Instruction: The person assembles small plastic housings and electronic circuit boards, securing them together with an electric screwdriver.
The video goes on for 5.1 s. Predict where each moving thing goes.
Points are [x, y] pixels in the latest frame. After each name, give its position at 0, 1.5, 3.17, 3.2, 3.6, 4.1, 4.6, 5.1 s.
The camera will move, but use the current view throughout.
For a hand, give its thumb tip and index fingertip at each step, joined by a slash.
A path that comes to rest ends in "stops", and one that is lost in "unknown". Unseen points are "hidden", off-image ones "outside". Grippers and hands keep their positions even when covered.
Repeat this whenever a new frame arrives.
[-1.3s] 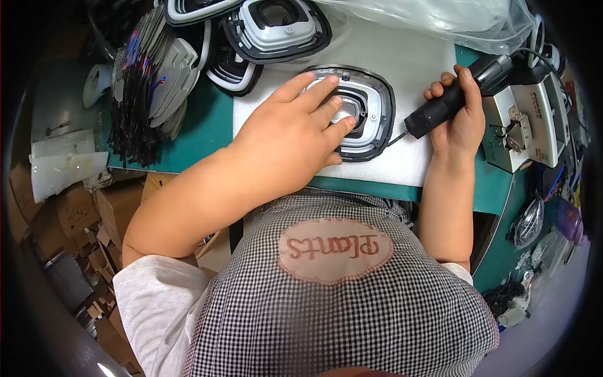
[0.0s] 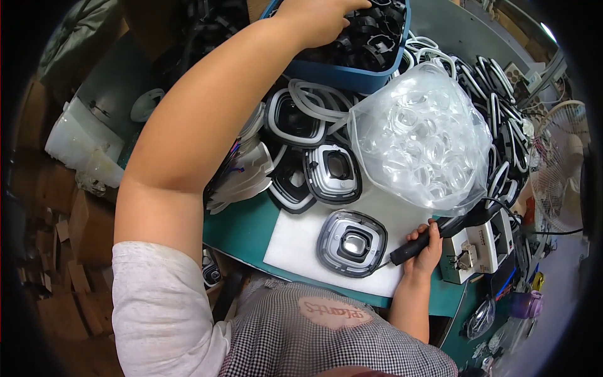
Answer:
black electric screwdriver: [433, 237] [426, 238] [414, 229] stops
left hand: [353, 21]/[363, 3] [344, 253]/[349, 246] [344, 251]/[362, 229] [344, 251]/[362, 228] [345, 251]/[359, 229] [345, 251]/[361, 229] [346, 251]/[363, 227] [242, 175]/[238, 154]
right hand: [435, 225]/[431, 221] [434, 222]/[429, 220] [408, 234]/[434, 218] [398, 239]/[435, 220] [358, 258]/[369, 234] [358, 258]/[369, 235] [359, 258]/[370, 235] [419, 234]/[440, 217]

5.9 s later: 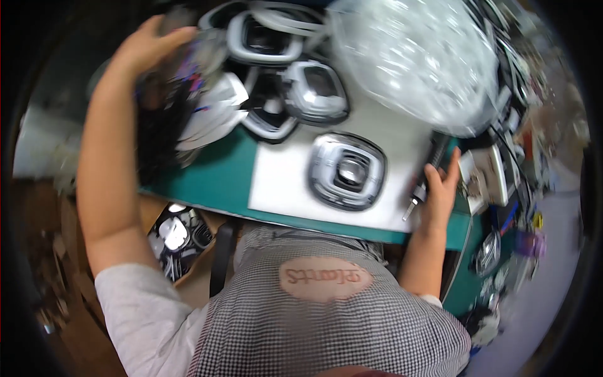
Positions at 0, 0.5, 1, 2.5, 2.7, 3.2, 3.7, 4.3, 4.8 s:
black electric screwdriver: [432, 166] [512, 214] [518, 226] [471, 207] [465, 203] [454, 188] [444, 174] [489, 192] [526, 223]
black and white plastic housing: [347, 172] [347, 172] [347, 172] [374, 178] [366, 175] [366, 174] [363, 175] [364, 178] [386, 186]
white circuit board with wires: [175, 25] [178, 27] [184, 32] [354, 170] [358, 176] [358, 174] [356, 175] [360, 174] [392, 180]
right hand: [428, 167]/[452, 151] [510, 228]/[516, 196] [520, 266]/[522, 213] [500, 283]/[491, 191] [498, 281]/[487, 187] [494, 275]/[476, 171] [472, 256]/[445, 154] [516, 262]/[500, 174] [535, 269]/[534, 209]

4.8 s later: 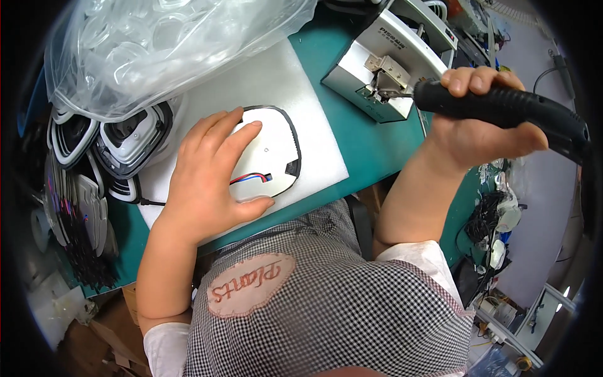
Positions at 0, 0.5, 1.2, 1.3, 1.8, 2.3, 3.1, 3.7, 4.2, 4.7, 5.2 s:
black electric screwdriver: [499, 107] [476, 86] [303, 159] [281, 159] [278, 137] [292, 129] [283, 116] [418, 126] [370, 58] [352, 47] [340, 61]
black and white plastic housing: [271, 151] [270, 152] [248, 152] [248, 152] [249, 153] [250, 152] [247, 150] [228, 157] [135, 294] [181, 341] hidden
white circuit board with wires: [256, 153] [256, 154] [243, 159] [243, 159] [245, 158] [246, 157] [242, 158] [226, 172] [137, 301] [182, 342] hidden
left hand: [257, 194]/[258, 125] [254, 197]/[254, 126] [249, 205]/[215, 121] [250, 205]/[215, 123] [248, 202]/[218, 122] [249, 201]/[220, 120] [250, 204]/[214, 120] [239, 214]/[190, 151] [171, 296]/[130, 321] [178, 353]/[184, 346] [155, 301]/[159, 295]
right hand: [541, 175]/[503, 76] [520, 138]/[461, 50] [448, 300]/[276, 124] [430, 314]/[244, 138] [421, 275]/[233, 103] [429, 242]/[243, 83] [409, 203]/[249, 81] [509, 180]/[425, 75] [438, 59]/[361, 31] [382, 19]/[343, 19] [354, 24]/[333, 39]

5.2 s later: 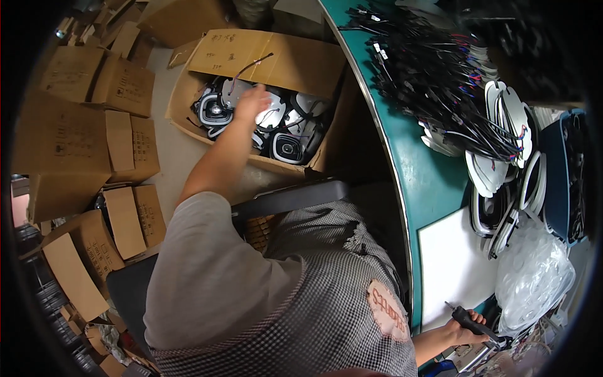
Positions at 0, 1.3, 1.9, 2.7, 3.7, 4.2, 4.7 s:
cardboard box of assembled housings: [259, 104] [262, 102] [260, 113] [259, 131] [264, 120] stops
left hand: [259, 84]/[260, 88] [283, 51]/[280, 51] [224, 159]/[217, 149] [257, 157]/[260, 163] [265, 43]/[247, 34] [285, 37]/[283, 34] [401, 375]/outside
right hand: [489, 334]/[483, 321] [484, 334]/[478, 322] [487, 330]/[480, 321] [486, 332]/[480, 320] [485, 331]/[480, 320] [485, 330]/[480, 320] [484, 322]/[476, 320]

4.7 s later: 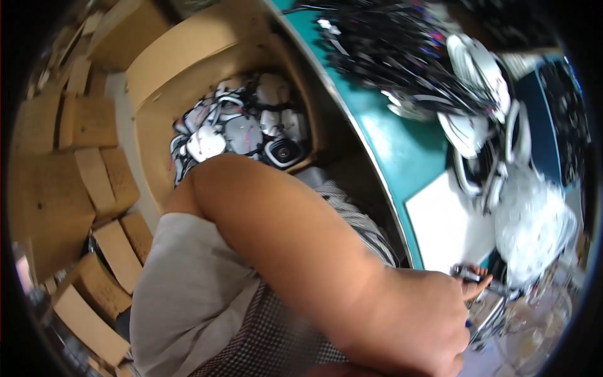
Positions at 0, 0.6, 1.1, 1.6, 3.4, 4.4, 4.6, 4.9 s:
black electric screwdriver: [475, 277] [496, 291] [498, 290] [495, 305] [489, 292] stops
black and white plastic housing: hidden [521, 283] [521, 283] [518, 280] [460, 242] [489, 265] stops
clear plastic lens: hidden hidden hidden hidden hidden [546, 207] [553, 235] [492, 256]
left hand: [417, 355]/[445, 353] outside [538, 283]/[546, 284] [512, 272]/[513, 271] [441, 249]/[457, 242] [547, 206]/[553, 199] [558, 238]/[557, 233] [497, 246]/[503, 250]
right hand: [492, 275]/[484, 275] [505, 287]/[505, 279] [499, 292]/[500, 278] [499, 303]/[500, 291] [496, 293]/[497, 284] unknown

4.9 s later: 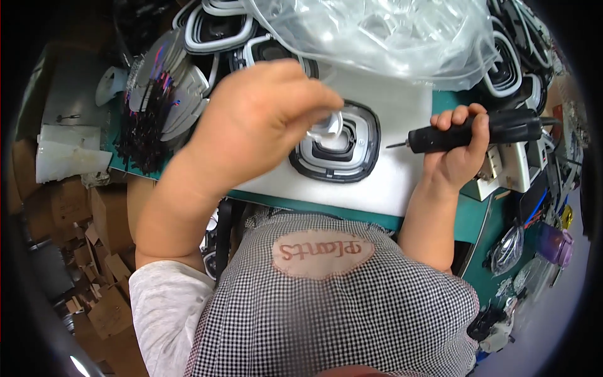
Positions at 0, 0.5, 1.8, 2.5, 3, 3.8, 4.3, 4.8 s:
black electric screwdriver: [474, 131] [468, 129] [469, 130] [457, 121] [447, 112] [444, 106] [455, 116] [459, 120]
clear plastic lens: [325, 125] [337, 139] [340, 143] [329, 138] [288, 113] [284, 116] [303, 120] [327, 137]
left hand: [313, 108]/[329, 96] [333, 133]/[330, 131] [332, 139]/[338, 132] [320, 132]/[330, 125] [282, 107]/[292, 96] [281, 104]/[291, 96] [294, 121]/[301, 110] [317, 126]/[315, 120]
right hand: [483, 119]/[473, 107] [480, 115]/[467, 103] [478, 118]/[465, 106] [447, 108]/[445, 102] [435, 100]/[436, 97] [430, 93]/[430, 91] [446, 100]/[445, 100] [459, 103]/[454, 98]

